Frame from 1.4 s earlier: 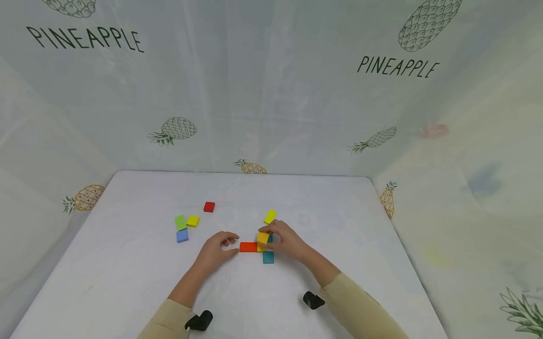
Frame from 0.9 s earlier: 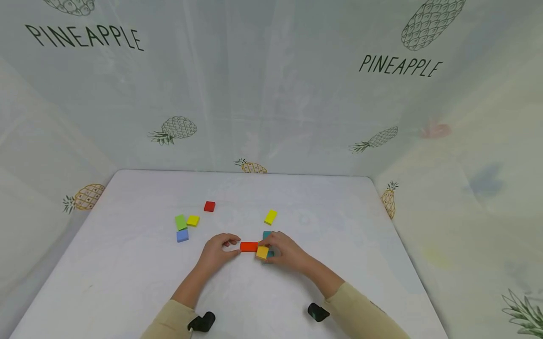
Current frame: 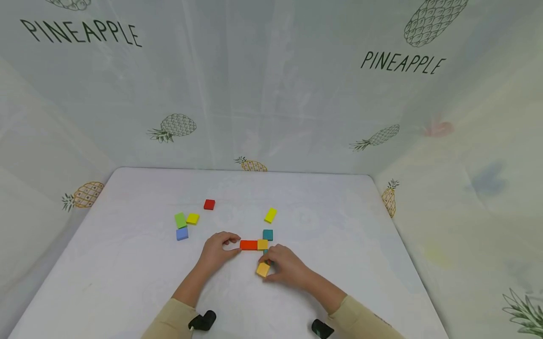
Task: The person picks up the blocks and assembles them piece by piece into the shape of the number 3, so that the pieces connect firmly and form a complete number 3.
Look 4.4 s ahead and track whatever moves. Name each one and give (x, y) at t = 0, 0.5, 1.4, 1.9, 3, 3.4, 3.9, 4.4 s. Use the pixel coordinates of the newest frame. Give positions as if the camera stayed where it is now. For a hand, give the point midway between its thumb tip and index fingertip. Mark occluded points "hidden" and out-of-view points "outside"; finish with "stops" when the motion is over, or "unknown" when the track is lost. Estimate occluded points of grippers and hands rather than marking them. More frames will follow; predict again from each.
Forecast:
left hand: (240, 248) (240, 248) (240, 248) (240, 248) (240, 248) (237, 246) (220, 244) (198, 240)
right hand: (261, 277) (261, 280) (261, 277) (260, 276) (259, 275) (260, 266) (264, 260) (265, 260)

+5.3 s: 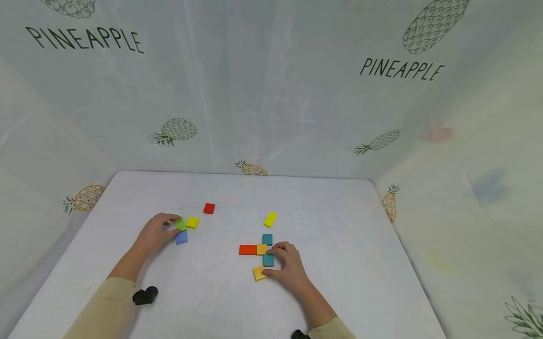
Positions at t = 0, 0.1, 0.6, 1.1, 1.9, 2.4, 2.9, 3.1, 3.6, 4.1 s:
light green rectangular block: (180, 224) (180, 225) (181, 225) (181, 227) (182, 227) (206, 232) (227, 245) (231, 250) (241, 262) (243, 269)
left hand: (177, 227) (176, 227) (179, 229) (178, 231) (176, 231) (200, 238) (223, 250) (228, 257) (237, 269) (239, 277)

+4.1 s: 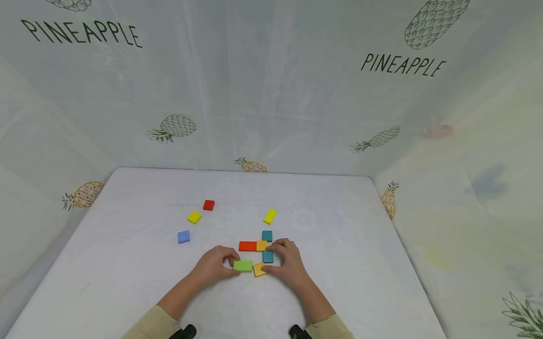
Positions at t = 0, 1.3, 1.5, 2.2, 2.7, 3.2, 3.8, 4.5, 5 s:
light blue square block: (183, 236) (183, 236) (183, 236) (183, 236) (183, 237) (184, 237) (184, 236) (184, 236) (195, 242)
left hand: (239, 273) (240, 277) (240, 277) (224, 263) (199, 249) (185, 243) (180, 242) (180, 242) (192, 248)

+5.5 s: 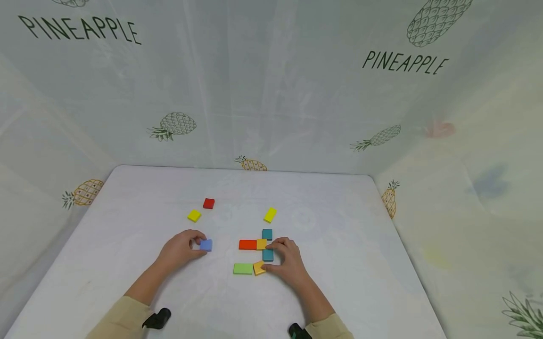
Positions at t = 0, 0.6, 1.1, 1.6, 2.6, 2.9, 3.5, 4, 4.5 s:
light blue square block: (206, 245) (220, 251) (225, 258) (227, 266) stops
left hand: (204, 251) (218, 257) (224, 265) (226, 273) (227, 276) (228, 276) (229, 275) (228, 274) (220, 262)
right hand: (264, 261) (263, 261) (263, 261) (264, 261) (263, 261) (263, 261) (263, 260) (264, 259) (267, 247)

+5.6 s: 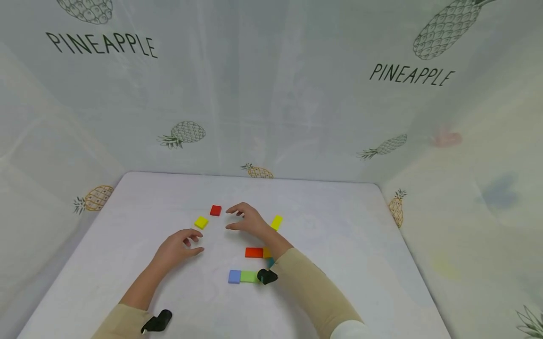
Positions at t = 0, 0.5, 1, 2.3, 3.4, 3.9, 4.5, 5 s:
bright yellow square block: (201, 222) (201, 222) (201, 222) (206, 225) (240, 229) (253, 229) (268, 226) (273, 227)
bright yellow rectangular block: (277, 222) (277, 222) (277, 222) (277, 222) (277, 222) (282, 215) (294, 212) (296, 211)
left hand: (200, 247) (195, 248) (190, 247) (191, 249) (219, 252) (233, 252) (244, 253) (245, 255)
right hand: (225, 222) (207, 226) (200, 225) (203, 228) (238, 231) (252, 232) (268, 229) (272, 231)

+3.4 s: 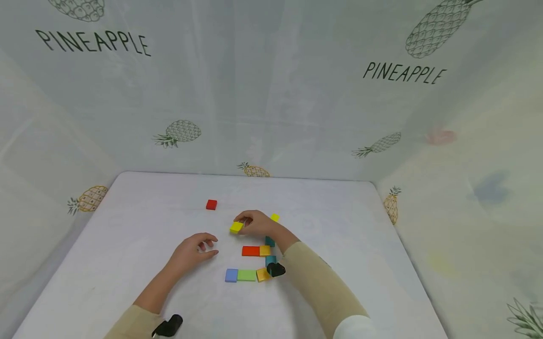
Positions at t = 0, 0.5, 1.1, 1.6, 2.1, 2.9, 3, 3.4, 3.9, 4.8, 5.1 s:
bright yellow square block: (236, 228) (249, 227) (265, 224) (269, 226) (269, 226) (267, 228) stops
bright yellow rectangular block: (275, 218) (278, 213) (290, 211) stops
left hand: (215, 251) (229, 251) (240, 251) stops
right hand: (234, 230) (248, 230) (264, 228) stops

